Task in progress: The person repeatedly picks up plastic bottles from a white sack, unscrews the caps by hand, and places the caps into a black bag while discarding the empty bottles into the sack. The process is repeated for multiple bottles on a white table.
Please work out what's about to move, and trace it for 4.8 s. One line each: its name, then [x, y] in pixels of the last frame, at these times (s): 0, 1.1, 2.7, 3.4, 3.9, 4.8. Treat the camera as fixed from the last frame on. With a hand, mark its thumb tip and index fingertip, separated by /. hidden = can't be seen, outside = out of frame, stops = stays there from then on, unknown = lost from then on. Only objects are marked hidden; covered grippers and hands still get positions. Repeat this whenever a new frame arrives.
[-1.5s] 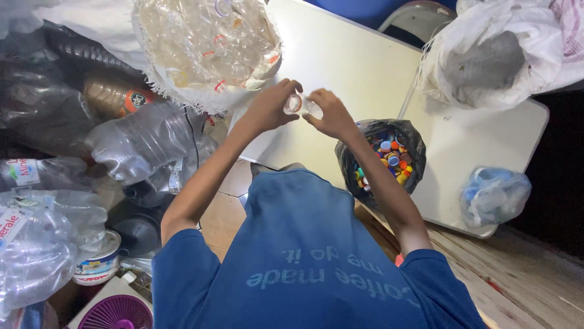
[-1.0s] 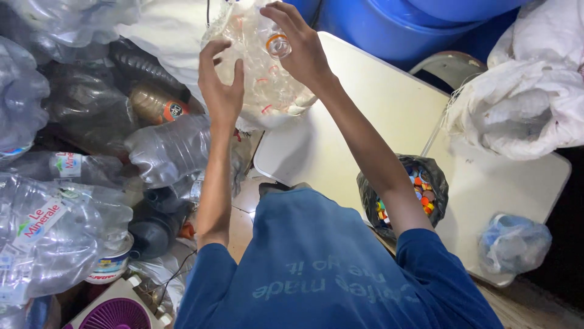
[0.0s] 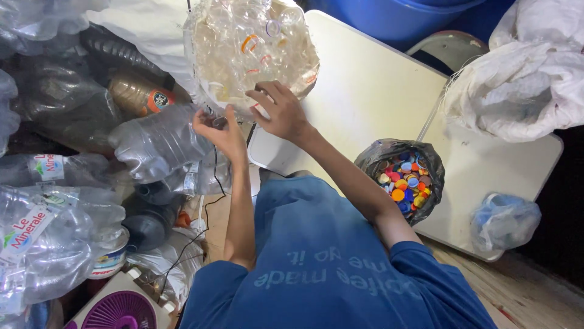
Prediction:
small clear plastic bottle: hidden hidden hidden [402, 135] [389, 146] [380, 158]
red bottle cap: hidden hidden hidden [422, 103] [420, 128] [424, 151]
frayed white sack of clear bottles: [252, 55] [256, 43] stops
left hand: [229, 107]/[202, 109] [247, 130]/[244, 127] [432, 160]/[430, 156] [417, 124]/[418, 115] [412, 139]/[410, 134] [410, 152]/[403, 151]
right hand: [254, 106]/[249, 89] [317, 141]/[316, 133] unknown

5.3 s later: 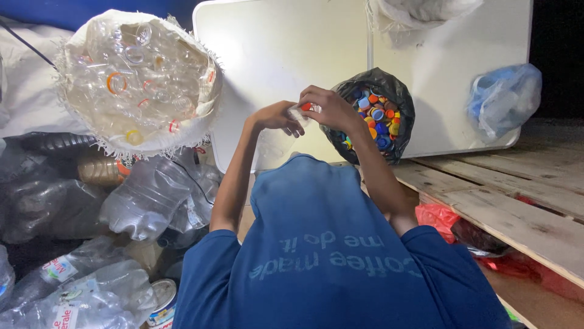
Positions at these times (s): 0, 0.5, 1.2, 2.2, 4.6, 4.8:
small clear plastic bottle: [281, 131] [280, 83] [282, 87] [286, 79] stops
red bottle cap: [307, 107] [308, 82] [310, 103] hidden hidden hidden
left hand: [298, 124]/[305, 118] [273, 100]/[256, 85] [304, 119]/[298, 107] [372, 86]/[379, 62] outside [341, 26]/[332, 15]
right hand: [302, 112]/[301, 102] [301, 85]/[305, 80] [302, 104]/[306, 97] [427, 65]/[429, 59] unknown

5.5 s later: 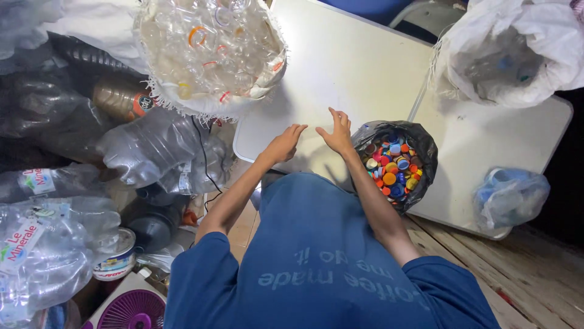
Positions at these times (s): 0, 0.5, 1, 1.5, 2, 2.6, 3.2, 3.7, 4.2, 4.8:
small clear plastic bottle: [310, 148] [283, 155] [308, 146] [309, 124] [309, 113] [308, 110] [322, 129] [309, 130] [305, 125] [265, 111]
left hand: [293, 149]/[306, 124] [275, 142]/[286, 132] [283, 125]/[298, 115] [291, 102]/[301, 90] [289, 103]/[285, 105] [294, 112]/[287, 107] [297, 112]/[319, 103] [296, 125]/[303, 117] [293, 128]/[293, 125] [252, 112]/[258, 95]
right hand: [316, 130]/[329, 107] [291, 150]/[283, 151] [304, 129]/[288, 132] [304, 127]/[289, 126] [306, 127]/[308, 123] [307, 120]/[316, 115] [310, 116]/[316, 126] [305, 145]/[307, 142] [305, 123]/[311, 122] [263, 127]/[266, 102]

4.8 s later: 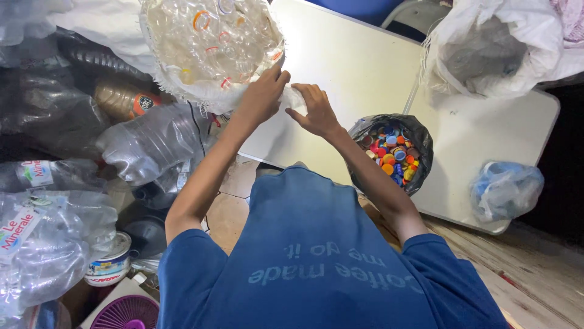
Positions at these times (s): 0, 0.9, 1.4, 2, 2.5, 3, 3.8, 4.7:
small clear plastic bottle: [291, 99] outside outside hidden hidden hidden hidden hidden
crushed clear bottle with red neck ring: [226, 80] [226, 80] [226, 80] [226, 80] [226, 80] [275, 110] [219, 50] [72, 7]
frayed white sack of clear bottles: [213, 50] [190, 30] [192, 26] [189, 28] hidden hidden [173, 18] [175, 25]
left hand: [277, 100]/[285, 82] outside outside outside unknown
right hand: [287, 116]/[292, 90] outside outside outside outside [279, 120]/[289, 98] [244, 77]/[243, 57] [141, 38]/[136, 23]

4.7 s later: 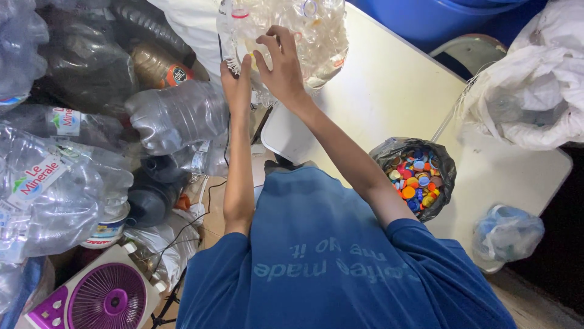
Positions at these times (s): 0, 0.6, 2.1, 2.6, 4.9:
frayed white sack of clear bottles: [285, 46] [281, 44] [272, 45] [269, 36] [280, 30]
left hand: [245, 57]/[240, 57] [261, 73]/[232, 70] [217, 52]/[211, 49] [194, 43]/[191, 43] [299, 13]/outside
right hand: [256, 54]/[261, 40] [271, 63]/[262, 42] [236, 22]/outside [238, 55]/[227, 25] outside

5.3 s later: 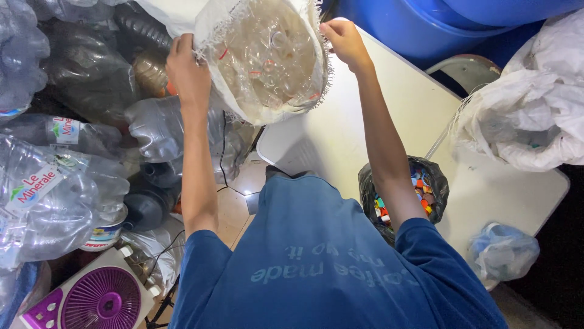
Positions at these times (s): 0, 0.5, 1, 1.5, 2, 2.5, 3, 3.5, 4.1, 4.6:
frayed white sack of clear bottles: [265, 57] [257, 52] [267, 51] [258, 52] [256, 36] stops
clear plastic bottle with blue cap: hidden hidden hidden hidden hidden hidden hidden [430, 145] [372, 157] [355, 166]
left hand: [200, 53]/[189, 35] [180, 20]/[160, 16] outside/[164, 9] [168, 3]/[169, 15] [252, 70]/[240, 58] [430, 150]/[444, 141] [432, 163]/[438, 155] [405, 139]/[412, 147] [357, 159]/[360, 146] [358, 155]/[353, 154]
right hand: [323, 24]/[321, 27] [327, 29]/[330, 29] [349, 8]/[349, 18] [329, 68]/[326, 75] [366, 100]/[365, 98] [482, 155]/[497, 152] [463, 146]/[485, 136] [415, 175]/[424, 164] [402, 153]/[407, 151] [388, 152]/[393, 152]

